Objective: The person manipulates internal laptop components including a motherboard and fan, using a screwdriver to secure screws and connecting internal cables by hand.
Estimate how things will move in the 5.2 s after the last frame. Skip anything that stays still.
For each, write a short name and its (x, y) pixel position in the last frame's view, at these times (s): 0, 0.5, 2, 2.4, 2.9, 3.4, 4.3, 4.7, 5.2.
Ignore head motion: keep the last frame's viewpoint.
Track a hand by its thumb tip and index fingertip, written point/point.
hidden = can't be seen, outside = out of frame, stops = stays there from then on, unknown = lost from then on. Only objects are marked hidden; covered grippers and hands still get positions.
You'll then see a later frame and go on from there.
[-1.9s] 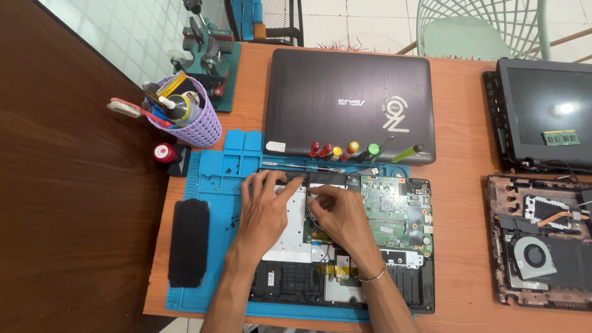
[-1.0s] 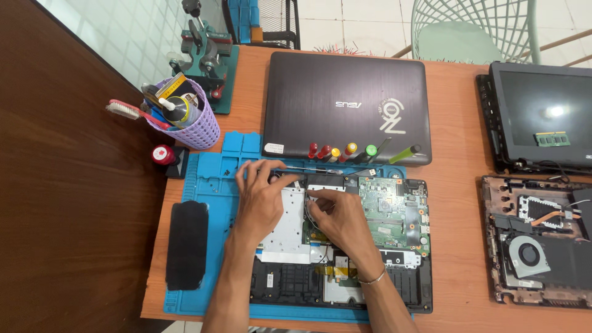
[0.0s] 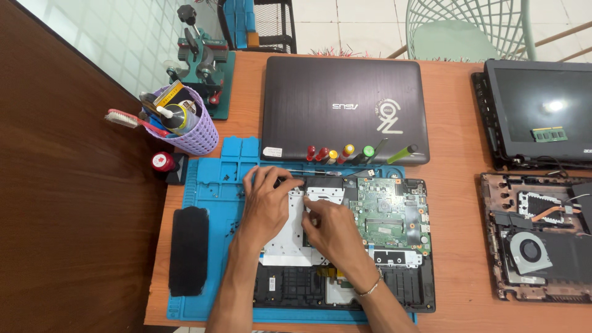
left hand: (286, 192)/(299, 183) (288, 193)/(303, 188) (282, 196)/(299, 193) (282, 198)/(298, 195) (284, 198)/(300, 195) (286, 195)/(299, 191) (286, 192)/(299, 183) stops
right hand: (306, 216)/(303, 199) (304, 220)/(302, 199) (307, 221)/(305, 207) (311, 220)/(306, 207) (316, 216)/(312, 204) (315, 221)/(308, 208) stops

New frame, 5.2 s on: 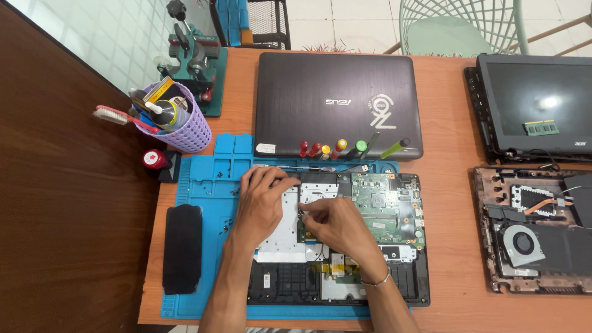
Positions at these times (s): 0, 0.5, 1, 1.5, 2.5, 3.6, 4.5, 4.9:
thin black cable with white connector: (300, 203) (300, 202) (300, 200) (301, 206) (300, 205) (300, 205) (303, 214) (302, 214)
left hand: (278, 189)/(295, 182) (290, 192)/(294, 182) (289, 191)/(294, 182) (289, 192)/(294, 182) (299, 202)/(296, 182) (297, 202)/(295, 181) (301, 211)/(295, 182) (301, 211)/(295, 182)
right hand: (306, 220)/(303, 208) (302, 228)/(300, 211) (298, 225)/(298, 209) (307, 225)/(307, 217) (303, 227)/(302, 217) (306, 224)/(303, 214) (306, 236)/(312, 225) (304, 237)/(309, 223)

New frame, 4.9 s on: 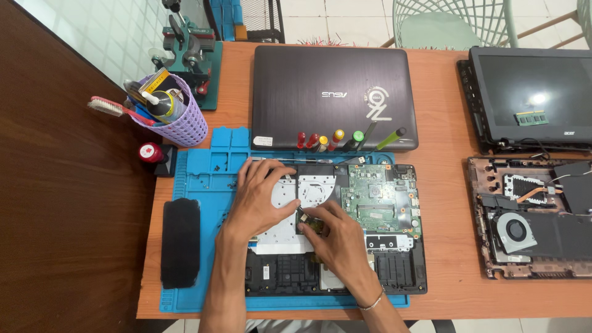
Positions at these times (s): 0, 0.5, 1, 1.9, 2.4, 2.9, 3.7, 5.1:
left hand: (298, 203)/(292, 174) (298, 206)/(292, 173) (298, 206)/(291, 173) (299, 204)/(292, 173) (296, 212)/(293, 172) (286, 199)/(293, 176) (293, 221)/(295, 214) (295, 221)/(295, 215)
right hand: (302, 229)/(307, 215) (300, 226)/(303, 215) (301, 224)/(306, 214) (300, 223)/(302, 217) (300, 224)/(303, 219) (300, 225)/(304, 212) (311, 220)/(309, 212) (312, 222)/(314, 216)

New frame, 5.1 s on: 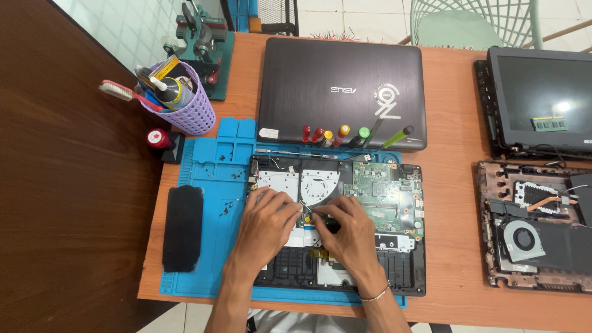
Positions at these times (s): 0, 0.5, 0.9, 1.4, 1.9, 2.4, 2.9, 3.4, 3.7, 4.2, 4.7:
right hand: (315, 217)/(318, 212) (315, 218)/(318, 200) (313, 219)/(317, 200) (313, 217)/(317, 201) (314, 217)/(317, 206) (316, 221)/(313, 212) (312, 222)/(307, 212) (313, 223)/(308, 213) (312, 223)/(307, 213) (313, 222)/(308, 212) (317, 213)/(303, 204)

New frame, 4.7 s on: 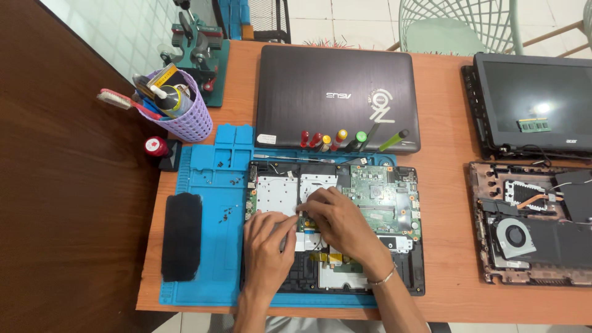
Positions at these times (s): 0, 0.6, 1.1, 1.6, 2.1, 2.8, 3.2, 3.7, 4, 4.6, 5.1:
right hand: (315, 218)/(301, 210) (313, 217)/(300, 212) (314, 215)/(302, 210) (324, 220)/(300, 211) (323, 219)/(301, 209) (322, 218)/(301, 210) (320, 217)/(300, 208) (324, 217)/(302, 208) (327, 219)/(303, 209) (322, 213)/(308, 210) (322, 214)/(308, 210)

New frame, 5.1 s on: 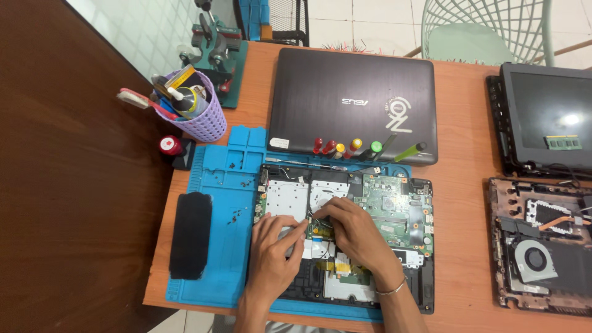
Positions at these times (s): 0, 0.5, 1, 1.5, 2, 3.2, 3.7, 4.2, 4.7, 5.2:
silver laptop cooling fan: (535, 260) (535, 260) (535, 260) (535, 260) (535, 260) (535, 271) (523, 266) (520, 263) (488, 252) (453, 238)
left hand: (301, 237)/(306, 223) (275, 217)/(265, 194) (266, 213)/(263, 189) (248, 224)/(248, 204) (276, 224)/(274, 222) (470, 256)/(463, 251) (520, 271)/(516, 251) (521, 264)/(517, 246) (492, 249)/(489, 235) (455, 233)/(450, 216)
right hand: (334, 222)/(320, 216) (330, 221)/(319, 217) (329, 221)/(318, 217) (327, 221)/(319, 215) (352, 224)/(350, 216) (534, 287)/(549, 280) (553, 286)/(578, 276) (549, 281)/(571, 269) (526, 273)/(545, 257) (505, 263)/(505, 235)

